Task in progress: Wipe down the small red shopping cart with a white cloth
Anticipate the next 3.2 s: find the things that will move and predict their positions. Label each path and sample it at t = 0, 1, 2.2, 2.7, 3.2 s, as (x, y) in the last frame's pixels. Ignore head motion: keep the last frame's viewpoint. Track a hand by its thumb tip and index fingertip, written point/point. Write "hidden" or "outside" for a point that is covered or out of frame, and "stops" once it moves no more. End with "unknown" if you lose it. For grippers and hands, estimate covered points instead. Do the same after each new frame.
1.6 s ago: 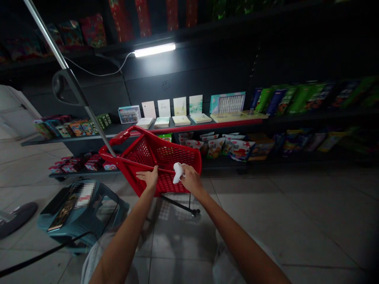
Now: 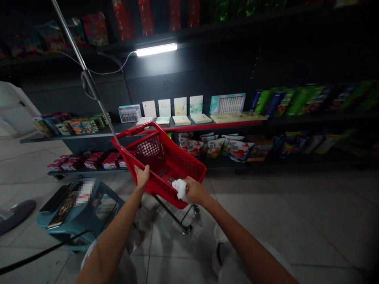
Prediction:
white cloth: (180, 189) (182, 187) (198, 168) (210, 165) (207, 172)
right hand: (184, 188)/(181, 190) (185, 186)/(180, 183) (201, 172)/(197, 165) (208, 167)/(211, 165) (206, 174)/(205, 172)

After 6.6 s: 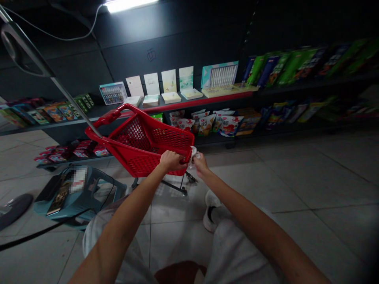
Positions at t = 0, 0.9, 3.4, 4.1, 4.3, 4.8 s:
small red shopping cart: (146, 146) (144, 146) (145, 148) (146, 151) (145, 152) (150, 152)
white cloth: (194, 157) (192, 158) (194, 139) (182, 146) (182, 149) (184, 159)
left hand: (187, 163)/(179, 161) (186, 164)/(179, 161) (185, 170)/(177, 169) (178, 186)/(170, 185) (176, 187)/(167, 186) (157, 186)/(158, 187)
right hand: (191, 156)/(194, 153) (189, 161)/(191, 157) (194, 141)/(194, 136) (184, 149)/(181, 139) (184, 151)/(181, 143) (186, 162)/(188, 156)

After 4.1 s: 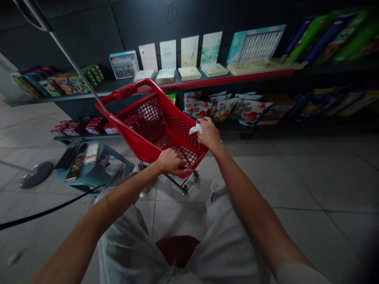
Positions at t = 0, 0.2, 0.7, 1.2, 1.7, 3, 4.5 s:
small red shopping cart: (158, 131) (156, 132) (162, 133) (171, 129) (176, 127) (176, 131) (177, 131)
white cloth: (196, 129) (196, 132) (197, 143) (198, 137) (193, 138) (195, 133) (194, 138)
left hand: (189, 170)/(180, 168) (187, 171)/(177, 169) (167, 168)/(168, 169) (158, 154)/(154, 138) unknown
right hand: (199, 133)/(196, 121) (198, 135)/(196, 126) (200, 147)/(203, 141) (201, 139)/(200, 126) (196, 139)/(190, 128) (198, 134)/(197, 124) (198, 143)/(195, 130)

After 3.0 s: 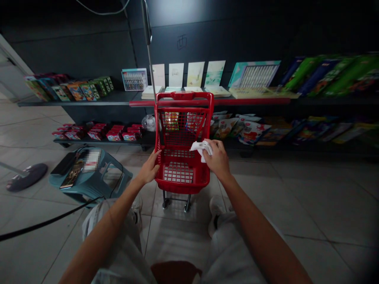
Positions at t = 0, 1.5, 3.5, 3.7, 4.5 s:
white cloth: (201, 149) (201, 155) (185, 161) (180, 150) (169, 148)
left hand: (157, 166)/(161, 151) (157, 168)/(161, 153) (160, 151)/(153, 135) stops
right hand: (205, 150)/(204, 140) (204, 159)/(201, 146) (193, 162)/(185, 151) (186, 154)/(178, 142) (172, 148)/(169, 146)

